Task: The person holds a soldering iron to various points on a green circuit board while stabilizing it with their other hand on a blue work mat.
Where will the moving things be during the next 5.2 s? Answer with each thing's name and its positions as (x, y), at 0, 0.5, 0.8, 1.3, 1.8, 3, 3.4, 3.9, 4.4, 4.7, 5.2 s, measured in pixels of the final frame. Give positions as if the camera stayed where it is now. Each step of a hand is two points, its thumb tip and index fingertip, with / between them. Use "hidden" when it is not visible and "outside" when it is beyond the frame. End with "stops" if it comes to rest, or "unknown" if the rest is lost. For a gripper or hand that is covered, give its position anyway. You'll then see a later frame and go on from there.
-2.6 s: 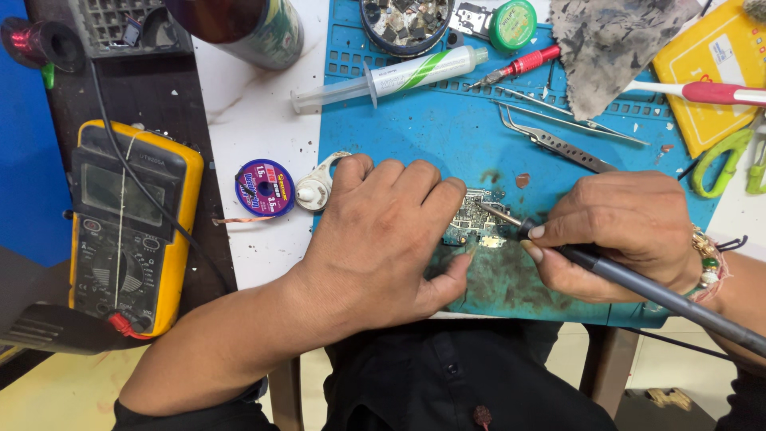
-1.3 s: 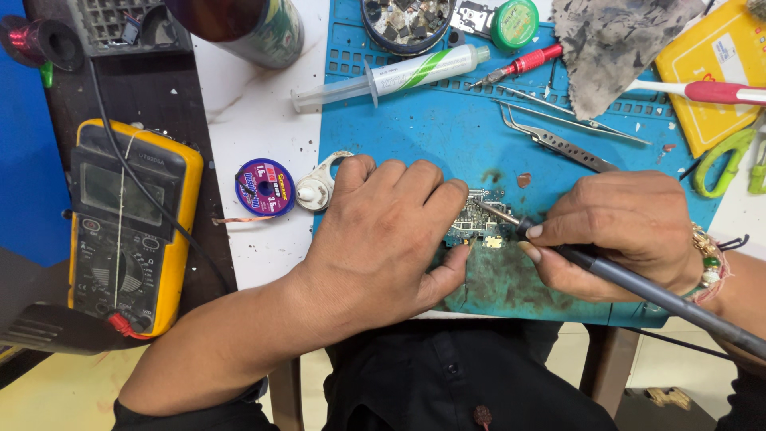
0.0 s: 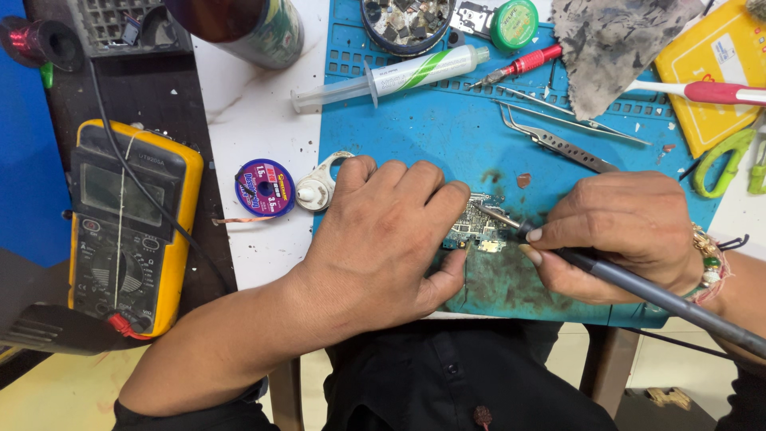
grey soldering iron: (620, 277) (620, 277) (621, 277) (642, 275) (669, 275) (717, 278) (671, 317) (632, 318) (625, 311) (626, 308) (621, 305)
small green circuit board: (473, 221) (473, 222) (473, 222) (471, 217) (474, 218) (445, 219) (461, 232) (470, 209) (469, 205) stops
left hand: (457, 264)/(457, 200) (458, 262)/(457, 201) (457, 261)/(456, 203) (459, 253)/(447, 198) (468, 260)/(436, 206) (460, 234)/(411, 178) (436, 261)/(456, 194) (448, 247)/(451, 177) (447, 244)/(443, 177) stops
right hand: (535, 249)/(542, 236) (536, 248)/(542, 236) (537, 246)/(548, 236) (552, 237)/(570, 230) (567, 212)/(588, 204) (623, 204)/(652, 196) (566, 261)/(584, 259) (539, 268)/(551, 264) (539, 267)/(549, 261) (535, 262)/(545, 257) (536, 261)/(544, 254)

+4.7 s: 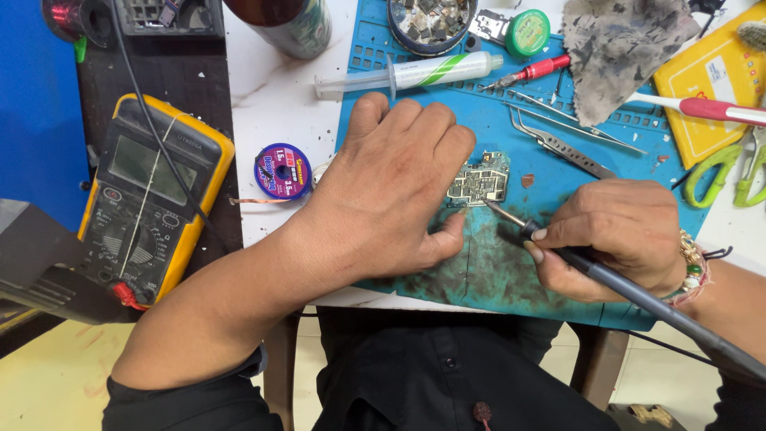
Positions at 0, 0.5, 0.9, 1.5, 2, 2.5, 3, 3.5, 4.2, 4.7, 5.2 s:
grey soldering iron: (622, 285) (618, 282) (617, 280) (621, 288) (641, 272) (622, 278) (618, 281) stops
small green circuit board: (478, 181) (476, 179) (476, 178) (478, 177) (471, 188) (465, 195) stops
left hand: (454, 220)/(457, 151) (453, 218)/(454, 149) (456, 217)/(454, 148) (460, 219)/(451, 153) (462, 235)/(458, 147) (450, 241)/(472, 153) (457, 238)/(475, 165) (458, 238)/(480, 167) stops
right hand: (537, 243)/(548, 237) (537, 243)/(547, 235) (536, 240)/(544, 233) (538, 242)/(548, 234) (556, 227)/(578, 216) (544, 243)/(556, 234) (538, 246)/(549, 236) (535, 245)/(545, 235) stops

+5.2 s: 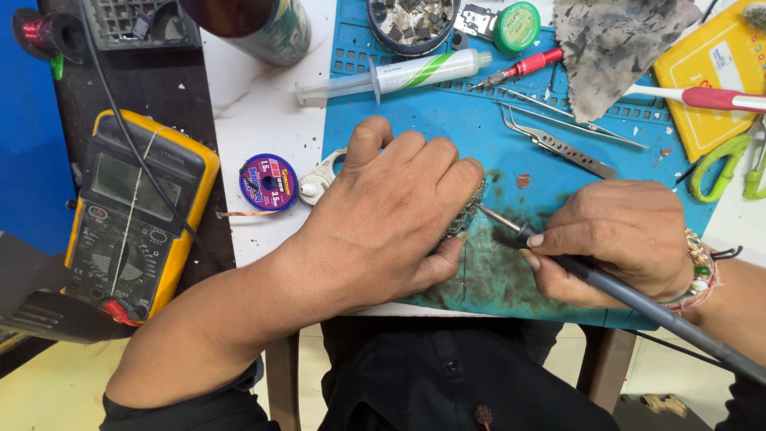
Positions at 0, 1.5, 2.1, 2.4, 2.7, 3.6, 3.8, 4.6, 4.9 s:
small green circuit board: (461, 207) (460, 209) (456, 210) (460, 208) (461, 219) (467, 224) stops
left hand: (453, 246)/(470, 179) (465, 244)/(455, 177) (438, 260)/(453, 165) (468, 253)/(457, 162) (442, 263)/(450, 179) (455, 262)/(453, 189) (454, 262)/(454, 193) (441, 267)/(450, 194) (440, 267)/(449, 194)
right hand: (531, 255)/(540, 242) (542, 246)/(550, 238) (543, 245)/(554, 236) (545, 247)/(556, 238) (543, 251)/(555, 242) (538, 255)/(548, 246) (535, 257)/(544, 246) stops

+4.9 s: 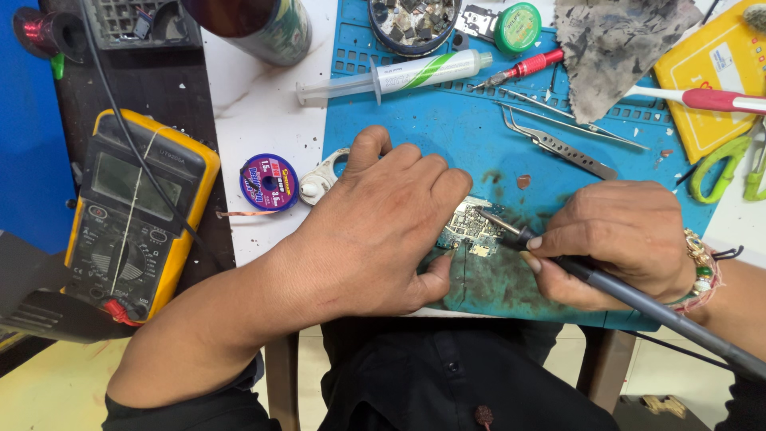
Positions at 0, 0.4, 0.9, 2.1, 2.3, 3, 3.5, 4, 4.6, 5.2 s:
grey soldering iron: (618, 289) (617, 289) (617, 288) (617, 290) (616, 290) (617, 290) (616, 289) (616, 289) (633, 294) (610, 246)
small green circuit board: (468, 225) (468, 225) (468, 225) (468, 225) (468, 225) (468, 225) (467, 225) (468, 225) (470, 226) (430, 205)
left hand: (439, 266)/(448, 193) (438, 267)/(450, 194) (438, 267)/(449, 193) (438, 267)/(451, 193) (438, 265)/(452, 193) (437, 267)/(451, 193) (438, 266)/(451, 194) (438, 266)/(449, 193) (442, 267)/(450, 193) (409, 109)/(419, 67)
right hand: (533, 256)/(542, 241) (533, 257)/(542, 243) (531, 256)/(541, 242) (533, 254)/(540, 243) (532, 255)/(539, 243) (533, 256)/(540, 243) (533, 254)/(540, 243) (533, 256)/(541, 243) (546, 251)/(557, 244) (511, 201)/(522, 197)

